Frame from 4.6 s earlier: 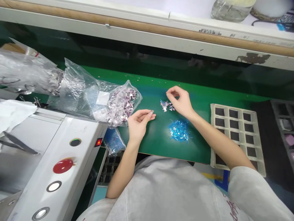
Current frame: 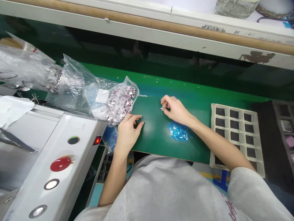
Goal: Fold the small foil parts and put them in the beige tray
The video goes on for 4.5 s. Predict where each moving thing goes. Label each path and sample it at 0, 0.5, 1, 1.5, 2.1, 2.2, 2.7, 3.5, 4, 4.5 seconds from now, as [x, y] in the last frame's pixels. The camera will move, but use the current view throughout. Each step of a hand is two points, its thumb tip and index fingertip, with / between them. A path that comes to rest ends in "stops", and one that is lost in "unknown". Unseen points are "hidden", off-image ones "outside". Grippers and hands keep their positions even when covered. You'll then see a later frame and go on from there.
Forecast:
small silver foil part: hidden hidden hidden [148, 110] [156, 111] [156, 111] [156, 112] [163, 102] hidden hidden
small silver foil part: hidden [142, 124] [142, 124] hidden hidden hidden hidden [142, 123] [149, 118] [153, 113]
left hand: [142, 122]/[142, 117] [138, 115]/[141, 117] [137, 115]/[142, 115] [147, 111]/[146, 110] [156, 113]/[150, 111] [156, 113]/[149, 113] [157, 114]/[150, 114] [141, 124]/[143, 124] [149, 118]/[148, 116] [157, 115]/[153, 115]
right hand: [165, 109]/[162, 106] [171, 94]/[170, 91] [166, 89]/[165, 87] [167, 89]/[164, 89] [159, 107]/[158, 108] [157, 110]/[157, 112] [157, 110]/[155, 110] [166, 104]/[164, 102] [166, 91]/[163, 88] [166, 89]/[164, 88]

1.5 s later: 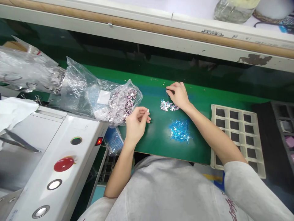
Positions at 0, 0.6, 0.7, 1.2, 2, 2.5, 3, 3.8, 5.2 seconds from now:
small silver foil part: [148, 111] [156, 112] [156, 112] [157, 113] [164, 104] hidden hidden hidden hidden
small silver foil part: hidden hidden hidden hidden [142, 124] [150, 119] [154, 114] [156, 115] hidden
left hand: [148, 113]/[147, 111] [157, 114]/[150, 112] [157, 114]/[150, 114] [157, 115]/[151, 115] [142, 125]/[143, 125] [150, 119]/[149, 117] [157, 116]/[153, 116] [159, 117]/[155, 117] [126, 108]/[125, 96]
right hand: [167, 90]/[165, 91] [160, 108]/[159, 109] [158, 111]/[158, 113] [158, 111]/[156, 111] [166, 105]/[164, 103] [166, 92]/[164, 89] [166, 90]/[164, 89] [158, 114]/[158, 116] [161, 101]/[159, 101]

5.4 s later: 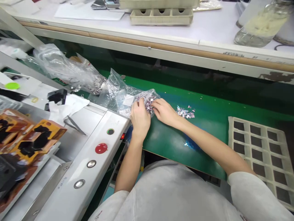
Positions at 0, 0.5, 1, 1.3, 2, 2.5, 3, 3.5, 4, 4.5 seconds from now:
handful of silver and purple foil parts: hidden hidden hidden [127, 102] [145, 111] [158, 123] [165, 117] stops
left hand: [142, 109]/[144, 99] [150, 123]/[153, 117] [149, 125]/[151, 119] [150, 125]/[151, 119] [147, 125]/[149, 121] [150, 114]/[152, 111] [166, 119]/[167, 115] [164, 113]/[165, 113] [162, 112]/[162, 114] [160, 111]/[160, 112]
right hand: [154, 108]/[150, 108] [129, 104]/[133, 94] [126, 99]/[128, 96] [125, 98]/[127, 96] [144, 111]/[147, 110] [151, 119]/[149, 118] [183, 99]/[181, 97] [181, 99]/[179, 98] stops

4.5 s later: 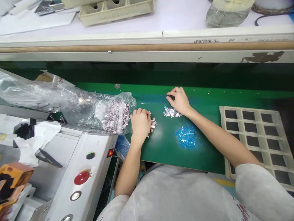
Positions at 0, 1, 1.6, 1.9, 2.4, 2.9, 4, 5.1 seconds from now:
left hand: [148, 114]/[149, 116] [155, 113]/[155, 112] [155, 112]/[154, 111] [157, 113]/[153, 110] [155, 114]/[152, 110] [156, 114]/[151, 112] [153, 120]/[153, 120] [150, 113]/[152, 112]
right hand: [167, 96]/[165, 96] [168, 96]/[166, 98] [158, 108]/[157, 109] [158, 110]/[156, 112] [158, 110]/[158, 112] [157, 110]/[158, 111] [164, 110]/[162, 105] [167, 96]/[164, 97]

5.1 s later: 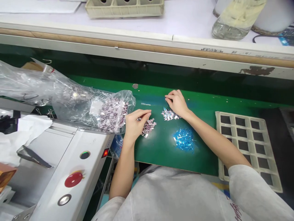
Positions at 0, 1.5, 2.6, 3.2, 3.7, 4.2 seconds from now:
small silver foil part: [151, 112] [150, 109] [155, 111] [161, 113] hidden hidden
left hand: [150, 113]/[152, 112] [152, 110]/[148, 112] [157, 113]/[153, 114] [152, 120]/[151, 119] [151, 118]/[151, 120] [151, 116]/[152, 115]
right hand: [166, 98]/[163, 99] [169, 98]/[168, 100] [156, 109]/[155, 111] [163, 112]/[160, 109] [167, 98]/[164, 97] [166, 99]/[164, 99]

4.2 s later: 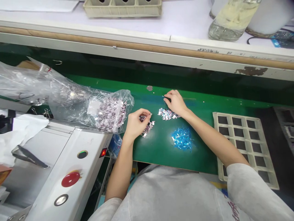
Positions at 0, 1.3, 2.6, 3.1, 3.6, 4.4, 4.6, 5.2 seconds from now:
small silver foil part: hidden hidden hidden hidden [146, 110] [152, 111] [152, 111] [154, 114]
left hand: [150, 115]/[150, 115] [155, 114]/[153, 114] [144, 114]/[147, 114] [144, 114]/[144, 115] [148, 111]/[145, 109] [153, 114]/[150, 113] stops
right hand: [164, 99]/[162, 99] [155, 111]/[154, 112] [164, 98]/[162, 97] [163, 98]/[161, 97] [164, 98]/[162, 99] [154, 109]/[153, 111] [153, 110]/[153, 113] [157, 113]/[154, 111]

